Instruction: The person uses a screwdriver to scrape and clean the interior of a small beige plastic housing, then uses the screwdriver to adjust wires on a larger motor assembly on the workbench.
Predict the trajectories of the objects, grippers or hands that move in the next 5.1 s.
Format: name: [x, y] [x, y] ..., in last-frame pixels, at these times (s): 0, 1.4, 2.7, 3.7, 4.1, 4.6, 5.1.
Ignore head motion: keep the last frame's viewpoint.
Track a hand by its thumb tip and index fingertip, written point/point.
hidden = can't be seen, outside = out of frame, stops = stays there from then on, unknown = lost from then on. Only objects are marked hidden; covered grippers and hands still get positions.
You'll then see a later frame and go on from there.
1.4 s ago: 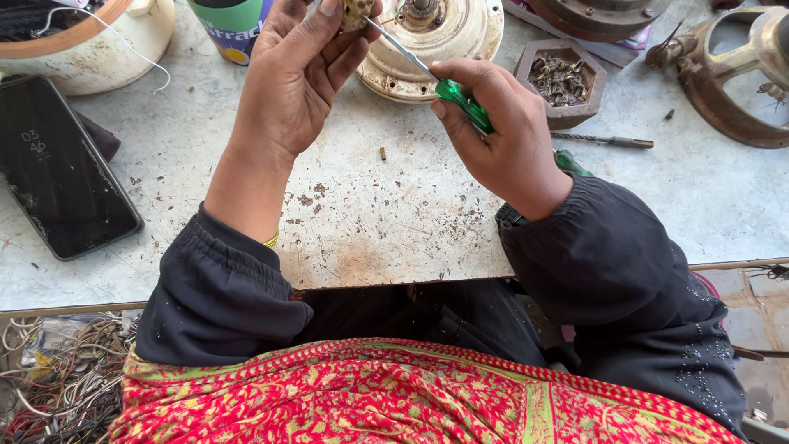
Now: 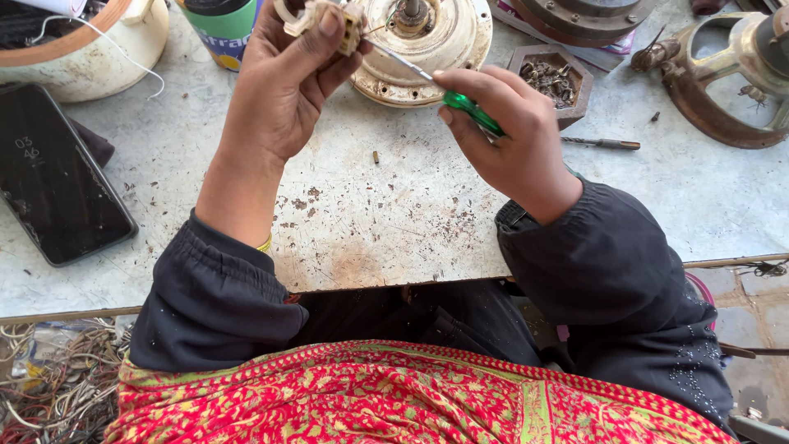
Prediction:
green-handled screwdriver: [440, 88] [441, 79] [443, 82] [474, 86] stops
beige plastic housing with ring: [323, 20] [320, 17] [330, 27] [396, 75] [398, 82] [392, 85] [396, 89]
left hand: [323, 25]/outside [342, 37]/[320, 19] [355, 45]/[334, 11] [423, 103]/[411, 60] [432, 106]/[411, 54] [425, 99]/[411, 62] [424, 107]/[412, 69]
right hand: [441, 110]/[439, 75] [445, 101]/[449, 68] [436, 107]/[439, 73] [452, 100]/[456, 96] [456, 100]/[455, 95] [459, 102]/[456, 90] [449, 98]/[454, 87]

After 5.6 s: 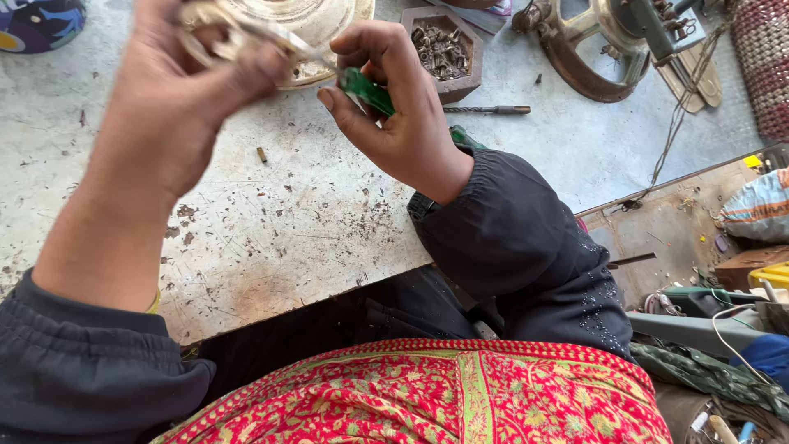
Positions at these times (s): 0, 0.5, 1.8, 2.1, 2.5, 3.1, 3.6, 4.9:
green-handled screwdriver: [339, 72] [335, 66] [312, 79] [312, 79] [313, 82] [319, 73] [322, 70] [352, 39]
beige plastic housing with ring: [234, 37] [185, 18] [177, 15] [182, 15] [173, 18] [167, 15] [166, 17] [293, 104]
left hand: [262, 59]/outside [207, 15]/[208, 8] outside outside/[190, 0] outside/[201, 3] [186, 4]/[202, 8] [185, 6]/[198, 3] [313, 118]/[306, 90]
right hand: [326, 95]/[342, 50] [321, 102]/[329, 55] [326, 100]/[296, 50] [332, 100]/[296, 55] [334, 97]/[298, 64] [324, 87]/[306, 57] [326, 87]/[314, 62] [339, 55]/[347, 38]

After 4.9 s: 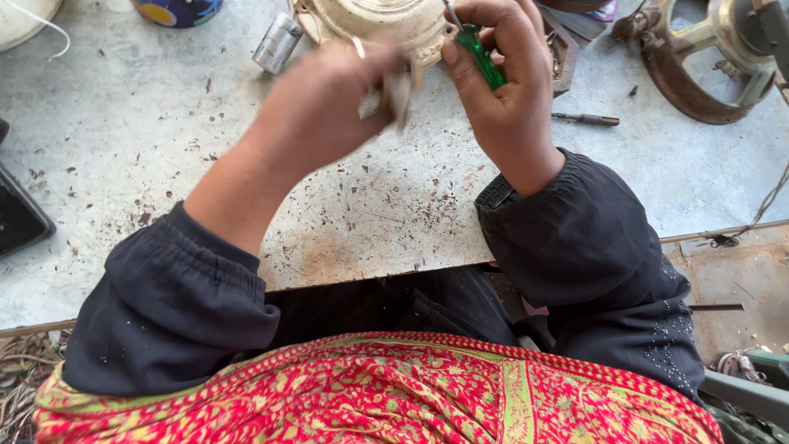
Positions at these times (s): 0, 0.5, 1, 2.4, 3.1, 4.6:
green-handled screwdriver: [460, 27] [446, 34] [417, 76] [425, 58] [425, 52] [416, 74]
beige plastic housing with ring: [392, 89] [377, 56] [307, 2] [318, 12] stops
left hand: [408, 104]/[406, 76] [391, 89]/[379, 40] outside outside outside outside
right hand: [445, 42]/[455, 26] [440, 48]/[444, 26] [435, 83]/[404, 50] [417, 80]/[419, 46] [423, 72]/[417, 41] [435, 91]/[405, 65]

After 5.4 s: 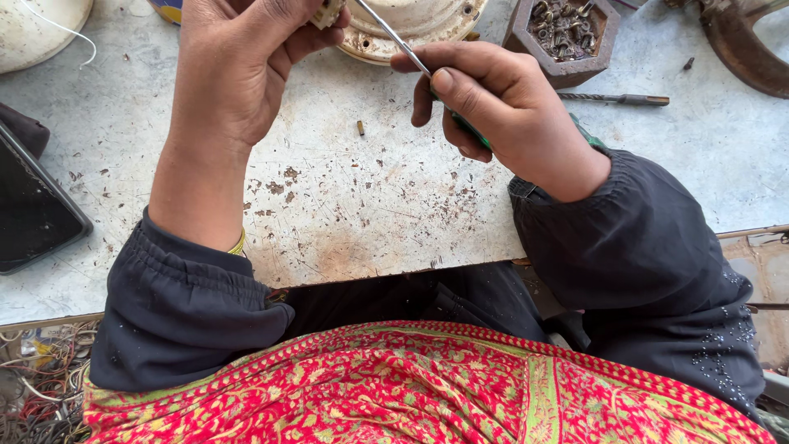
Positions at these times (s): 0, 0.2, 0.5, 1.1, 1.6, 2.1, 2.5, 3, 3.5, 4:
green-handled screwdriver: [424, 70] [429, 49] [427, 39] [439, 34] [441, 38] [433, 35] [432, 33] [430, 42] [431, 38] [432, 28]
beige plastic housing with ring: [320, 10] [327, 10] [320, 6] [308, 6] [308, 8] [302, 4] outside outside outside outside
right hand: [443, 81]/[404, 60] [428, 75]/[423, 29] [440, 66]/[427, 9] [450, 52]/[448, 24] [448, 61]/[451, 26] [447, 59]/[446, 23] [435, 61]/[444, 27] [433, 66]/[434, 30] [438, 68]/[440, 28] [441, 78]/outside

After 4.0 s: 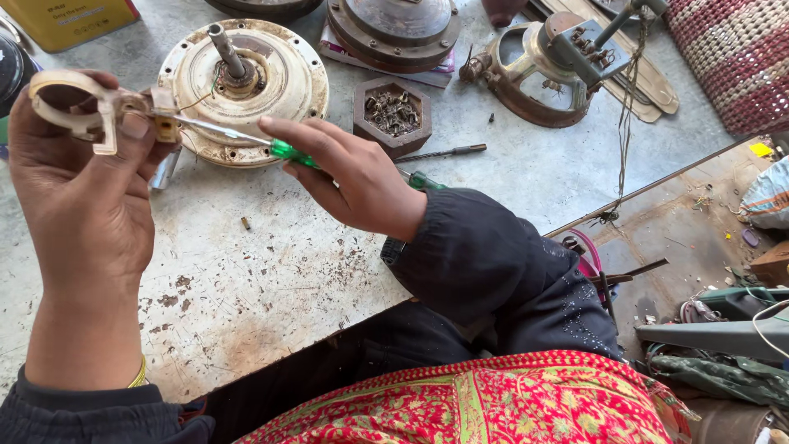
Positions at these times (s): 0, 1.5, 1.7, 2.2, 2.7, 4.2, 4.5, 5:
green-handled screwdriver: [268, 143] [267, 136] [269, 142] [269, 137] [273, 134] [272, 166] stops
beige plastic housing with ring: [108, 109] [114, 116] [119, 118] [118, 113] [121, 114] [138, 117] [142, 117] [127, 118]
left hand: [137, 127]/[98, 107] [136, 132]/[97, 96] [138, 133]/[105, 100] [140, 136]/[111, 108] [141, 133]/[106, 97] [121, 123]/[124, 78] [126, 125]/[116, 71] [130, 125]/[108, 79]
right hand: [290, 175]/[271, 121] [285, 165]/[267, 123] [284, 161]/[264, 127] [296, 154]/[276, 123] [291, 155]/[274, 120] [305, 175]/[270, 155] [305, 172]/[273, 158] [304, 162]/[270, 159]

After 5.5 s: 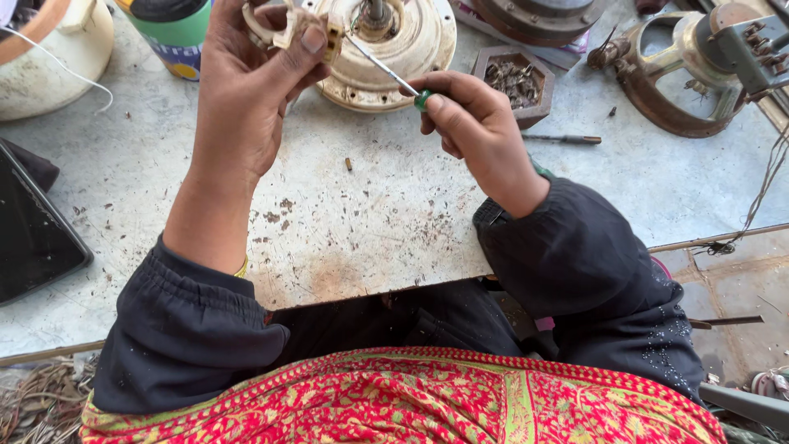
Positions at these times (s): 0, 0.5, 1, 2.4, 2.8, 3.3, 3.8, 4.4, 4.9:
green-handled screwdriver: [414, 92] [421, 87] [421, 90] [404, 108] [409, 105] [411, 107] [410, 111] [414, 107] [415, 102]
beige plastic housing with ring: [293, 25] [299, 29] [285, 19] [269, 31] [291, 31] [308, 36] stops
left hand: [309, 45]/outside [320, 48]/outside [289, 20]/outside [297, 40]/outside [289, 30]/[297, 3] [306, 36]/[305, 1] [308, 40]/[307, 3] [320, 45]/[306, 4] [325, 50]/[311, 16]
right hand: [433, 107]/[413, 88] [420, 108]/[424, 83] [420, 115]/[424, 88] [405, 128]/[407, 104] [412, 125]/[410, 96] [420, 123]/[406, 100] [428, 124]/[404, 104] [417, 124]/[406, 98] [413, 117]/[407, 85]

